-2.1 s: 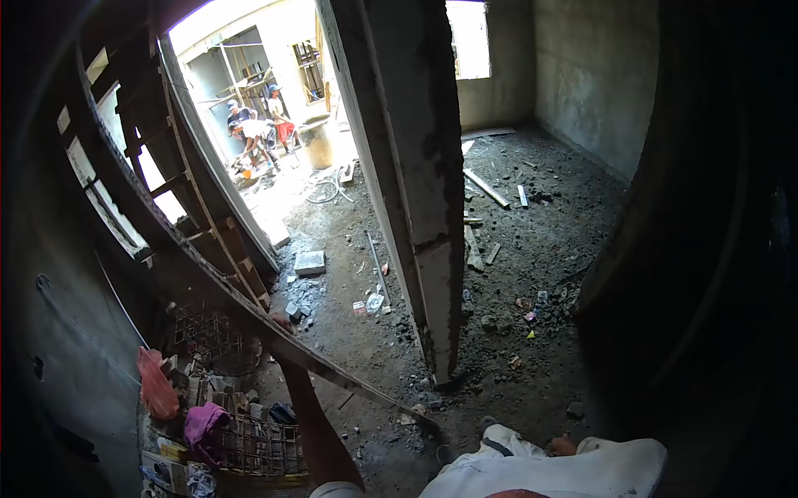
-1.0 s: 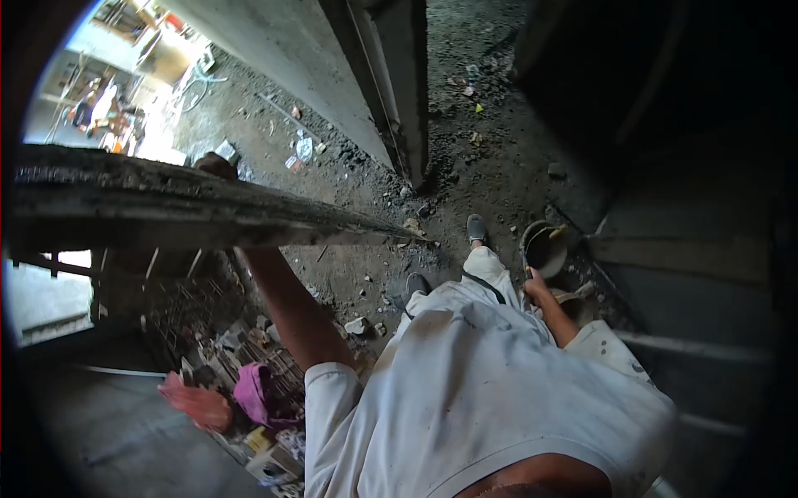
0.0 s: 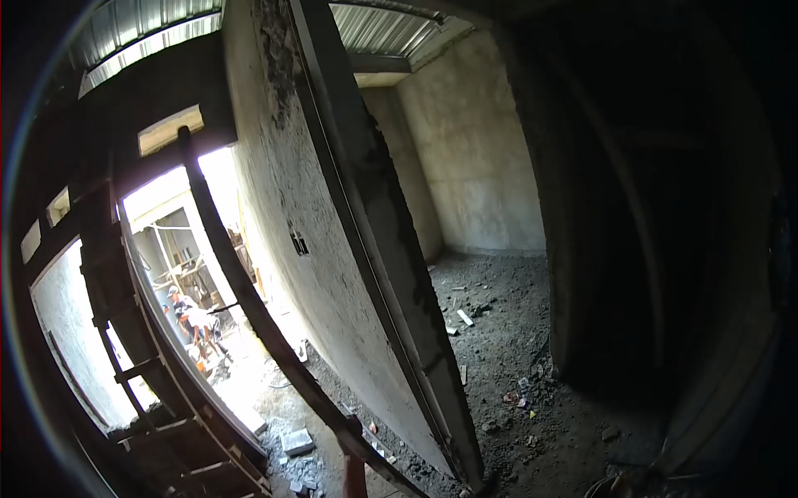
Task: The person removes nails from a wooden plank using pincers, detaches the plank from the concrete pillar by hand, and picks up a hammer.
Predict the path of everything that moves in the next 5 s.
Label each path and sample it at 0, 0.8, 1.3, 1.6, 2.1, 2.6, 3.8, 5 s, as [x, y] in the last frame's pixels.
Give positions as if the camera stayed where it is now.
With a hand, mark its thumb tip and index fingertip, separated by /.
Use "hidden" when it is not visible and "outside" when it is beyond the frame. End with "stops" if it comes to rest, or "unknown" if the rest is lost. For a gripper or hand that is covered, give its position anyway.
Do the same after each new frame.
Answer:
wide wooden plank: [313, 388] [321, 303] [313, 310] [340, 313] [429, 341] [454, 398] [518, 469] [530, 463]
claw hammer: hidden hidden outside outside outside [473, 472] outside [541, 494]

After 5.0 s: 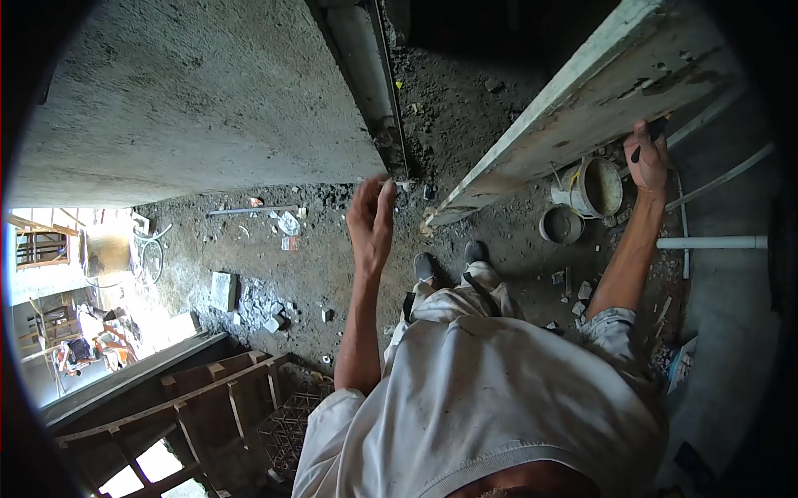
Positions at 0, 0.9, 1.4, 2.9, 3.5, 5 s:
wide wooden plank: [605, 100] [570, 13] outside outside outside outside
claw hammer: [650, 136] outside hidden outside outside hidden
left hand: [389, 184]/[385, 170] outside outside outside outside outside
right hand: [639, 120]/[640, 112] outside outside outside outside outside

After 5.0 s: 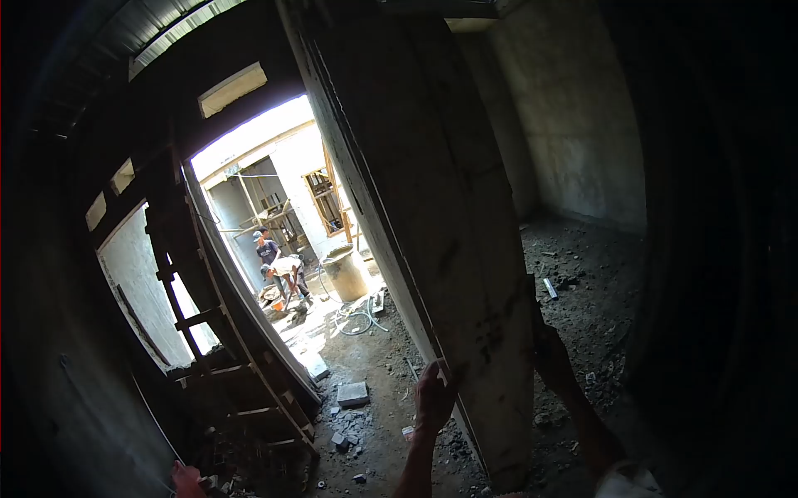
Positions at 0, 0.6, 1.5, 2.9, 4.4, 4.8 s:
wide wooden plank: [455, 261] [451, 263] [463, 291] [487, 365] [476, 347] [474, 337]
claw hammer: hidden hidden hidden [535, 353] [534, 339] [532, 334]
left hand: [462, 369]/[451, 361] [458, 366]/[446, 362] [466, 376]/[452, 367] [481, 416]/[472, 404] [440, 439]/[429, 434] [459, 429]/[447, 421]
right hand: [523, 349]/[531, 332] [520, 348]/[526, 327] [519, 348]/[521, 338] [520, 352]/[522, 338] [514, 364]/[523, 346] [515, 364]/[525, 349]

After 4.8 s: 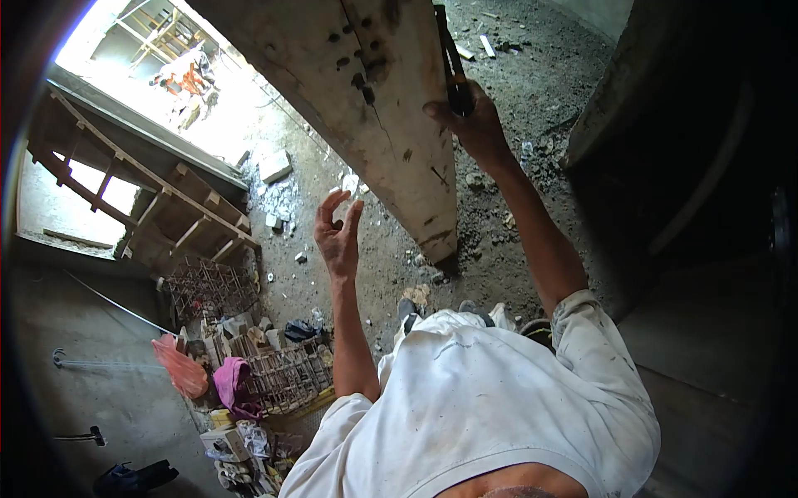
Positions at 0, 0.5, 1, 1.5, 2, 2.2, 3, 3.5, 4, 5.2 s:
wide wooden plank: [362, 68] [448, 66] [616, 213] [601, 297] [203, 220] [184, 231] [115, 116] [206, 47] [237, 30] hidden
claw hammer: [453, 68] [522, 108] [626, 160] [674, 228] [287, 281] [198, 289] [135, 129] [230, 90] [298, 149] [329, 375]
left hand: [358, 200]/[342, 189] [398, 207]/[360, 181] [527, 252]/[523, 221] [514, 316]/[512, 282] [266, 353]/[264, 338] [218, 353]/[218, 343] [156, 185]/[154, 182] [216, 95]/[227, 93] [242, 78]/[251, 81] [309, 268]/[309, 267]
right hand: [425, 107]/[443, 88] [493, 112]/[501, 91] [610, 202]/[602, 175] [646, 273]/[647, 216] [268, 303]/[281, 233] [191, 305]/[194, 253] [136, 157]/[138, 132] [219, 97]/[233, 85] [287, 161]/[298, 161] [311, 362]/[313, 362]

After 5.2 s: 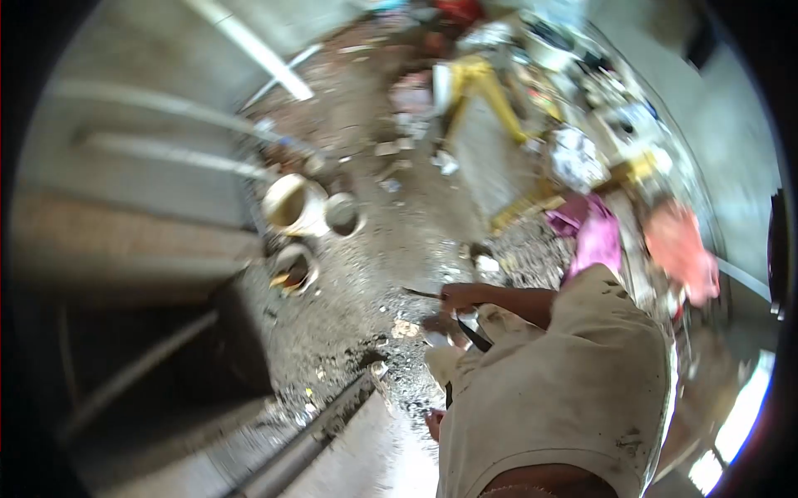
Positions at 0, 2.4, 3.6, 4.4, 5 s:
claw hammer: [430, 295] [460, 78] [177, 113] [113, 122] [71, 260]
long thin pale strip: [156, 105] [156, 105] [115, 111] [85, 133] [52, 292]
left hand: [439, 410]/[440, 410] [330, 217]/[331, 211] [288, 214]/[288, 221] [249, 213]/[249, 223] [212, 277]/[213, 298]
right hand: [450, 311]/[453, 308] [455, 69]/[455, 71] [168, 116]/[169, 110] [113, 127]/[110, 132] [68, 274]/[67, 280]

